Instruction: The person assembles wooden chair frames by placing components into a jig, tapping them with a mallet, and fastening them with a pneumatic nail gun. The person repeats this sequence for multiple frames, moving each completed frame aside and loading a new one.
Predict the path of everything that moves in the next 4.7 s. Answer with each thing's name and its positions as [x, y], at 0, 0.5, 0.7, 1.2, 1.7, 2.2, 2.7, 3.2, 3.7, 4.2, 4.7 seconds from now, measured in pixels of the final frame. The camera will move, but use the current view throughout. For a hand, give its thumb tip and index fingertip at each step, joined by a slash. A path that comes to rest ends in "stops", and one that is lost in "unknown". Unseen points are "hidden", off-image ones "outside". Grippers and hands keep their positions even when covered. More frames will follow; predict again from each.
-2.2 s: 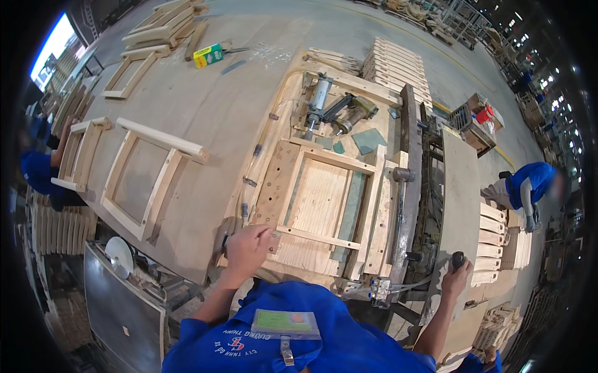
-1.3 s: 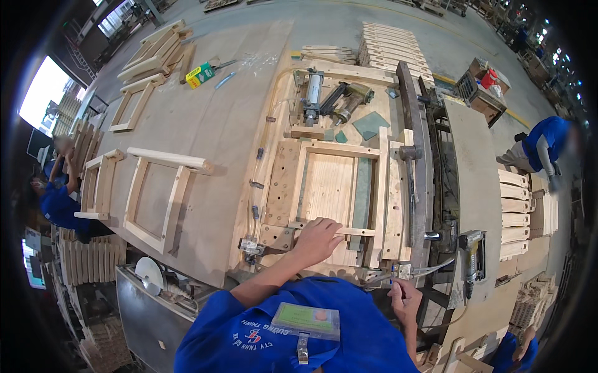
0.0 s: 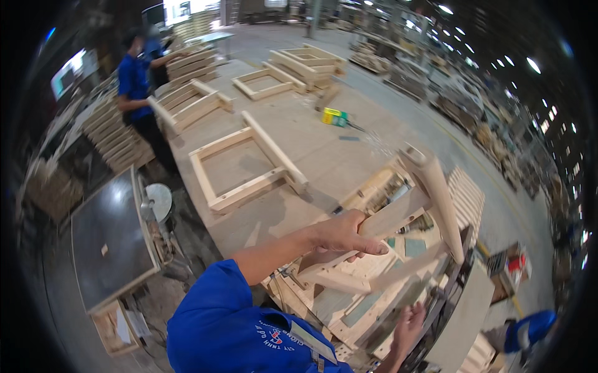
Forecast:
wooden chair frame: [392, 238] [349, 209] [323, 216] [220, 154] [223, 168] [239, 167] stops
wooden chair frame: hidden hidden hidden hidden hidden hidden outside outside hidden [423, 308] [375, 275]
left hand: [382, 250]/[374, 243] [291, 178]/[271, 154] [293, 179]/[293, 143] [190, 158]/[186, 154] [196, 169]/[196, 174] [213, 156]/[201, 143] [375, 218]/[378, 211] [406, 309]/[411, 307] outside [402, 261]/[397, 265] [350, 309]/[352, 298]
right hand: [403, 308]/[415, 301] [375, 262]/[382, 260] [360, 255]/[372, 249] [394, 262]/[399, 252] [389, 287]/[392, 280] [355, 313]/[362, 306] outside outside unknown

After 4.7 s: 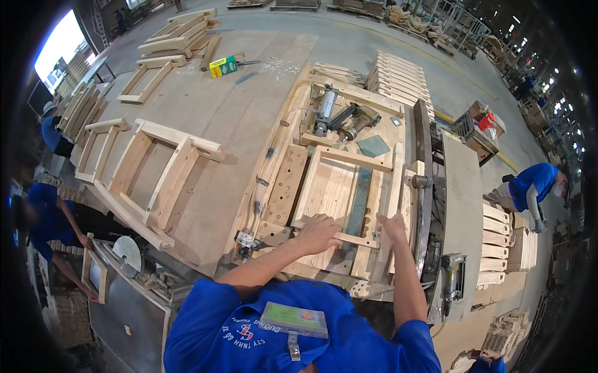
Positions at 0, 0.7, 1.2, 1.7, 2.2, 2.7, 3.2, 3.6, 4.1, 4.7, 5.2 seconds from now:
dark mallet: [420, 205] [420, 205] [420, 205] [420, 205] [418, 207] [406, 198] [421, 134] [356, 133] [413, 278] [447, 173] [414, 187]
left hand: [342, 244]/[339, 231] [327, 240]/[326, 231] [293, 236]/[294, 223] [335, 222]/[333, 218] [340, 221]/[334, 220] [343, 220]/[337, 218] [343, 220]/[336, 219] [343, 220]/[337, 219] [346, 222]/[339, 222] [344, 223]/[337, 222] [356, 236]/[347, 236]
right hand: [377, 214]/[386, 210] [356, 227]/[369, 215] [330, 248]/[336, 234] [389, 278]/[402, 266] [413, 251]/[427, 241] [399, 212]/[400, 213] [382, 163]/[375, 159] [360, 175]/[354, 187] [390, 287]/[390, 284] [427, 180]/[416, 184] [408, 195]/[412, 199]

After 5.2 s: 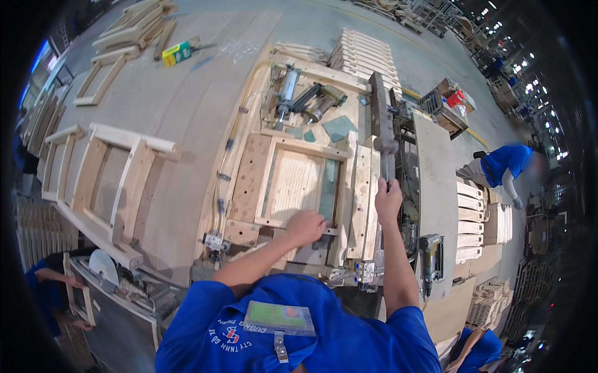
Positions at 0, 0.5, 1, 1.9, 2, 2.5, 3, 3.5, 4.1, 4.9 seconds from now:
pneumatic nail gun with air hose: [431, 258] [431, 258] [438, 259] [353, 265] [353, 265] [367, 217] [366, 169] [352, 156] [299, 137] [302, 179]
dark mallet: [386, 170] [381, 183] stops
left hand: [328, 224]/[319, 224] [335, 230]/[323, 230] [333, 229]/[326, 228] [356, 259]/[350, 269] [355, 260]/[348, 269] [361, 227]/[356, 228] [358, 182]/[355, 184] [352, 170]/[352, 173] [313, 152]/[317, 153] [315, 195]/[320, 196]
right hand: [380, 178]/[385, 181] [408, 223]/[418, 215] [434, 256]/[441, 251] [351, 245]/[347, 253] [348, 245]/[346, 254] [360, 208]/[359, 217] [359, 159]/[358, 168] [342, 157]/[347, 163] [302, 147]/[303, 143] [298, 191]/[299, 186]

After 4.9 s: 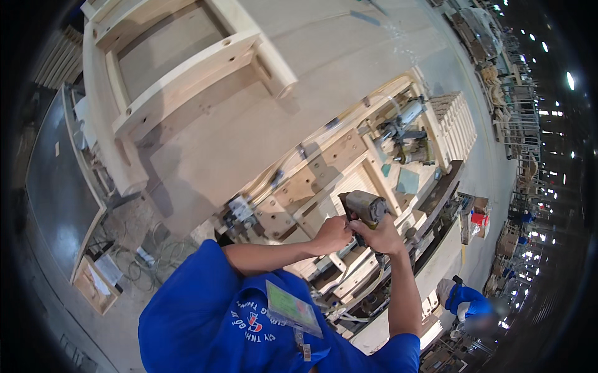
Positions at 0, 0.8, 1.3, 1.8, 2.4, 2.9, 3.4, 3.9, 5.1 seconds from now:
pneumatic nail gun with air hose: [363, 211] [326, 226] [352, 259] [390, 328] [370, 334] stops
wooden chair frame: [348, 207] [348, 207] [348, 207] [348, 207] [349, 211] [344, 206] [381, 261] [355, 192] [158, 26]
left hand: [353, 224]/[354, 226] [326, 245]/[327, 250] [323, 256]/[323, 256] [283, 231]/[278, 235] [320, 256]/[330, 242] [317, 248]/[320, 237] [380, 294]/[383, 267] [354, 263]/[357, 175] [112, 112]/[116, 99]
right hand: [353, 221]/[355, 214] [318, 239]/[322, 233] [342, 265]/[345, 266] [386, 324]/[399, 323] [327, 319]/[335, 314] [337, 315]/[343, 311] [385, 302]/[398, 298] [437, 247]/[453, 235] [255, 0]/outside

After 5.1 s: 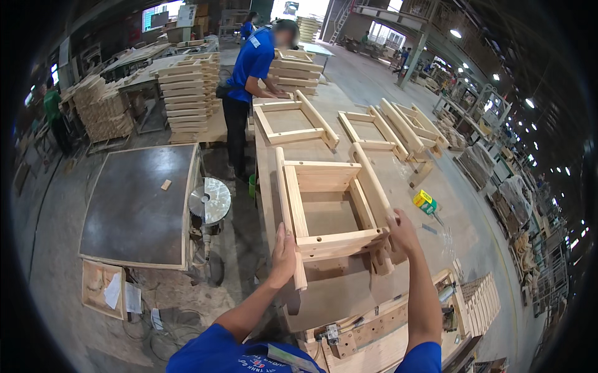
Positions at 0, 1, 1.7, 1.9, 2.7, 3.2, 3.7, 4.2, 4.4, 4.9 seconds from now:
wooden chair frame: [332, 200] hidden hidden hidden [356, 217] stops
wooden chair frame: hidden hidden hidden hidden outside outside [393, 359] [386, 358] [389, 359] [392, 359]
left hand: [289, 233]/[284, 224] outside outside unknown

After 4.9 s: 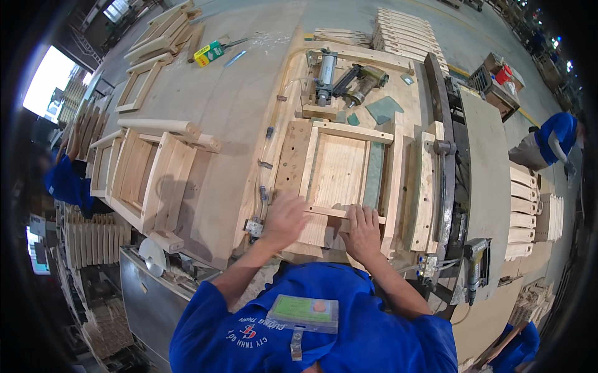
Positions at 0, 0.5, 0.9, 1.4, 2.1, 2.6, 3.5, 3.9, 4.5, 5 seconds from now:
dark mallet: [444, 172] [444, 172] [444, 172] [428, 169] [461, 180] [404, 229] [462, 135] [441, 104] [434, 153] [433, 172]
left hand: [312, 218]/[311, 205] [348, 203]/[346, 198] [355, 200]/[350, 197] [355, 199]/[350, 196] [353, 198]/[349, 194] [356, 200]/[349, 199] [360, 200]/[352, 198] [357, 198]/[348, 198] [359, 200]/[351, 198] [352, 202]/[345, 201]
right hand: [343, 233]/[354, 206] [373, 244]/[389, 222] [437, 254]/[454, 245] [422, 214]/[438, 202] [454, 208]/[442, 208] [392, 262]/[385, 270] [429, 152]/[419, 160] [423, 130]/[413, 147] [431, 171]/[432, 179] [449, 211]/[461, 204]

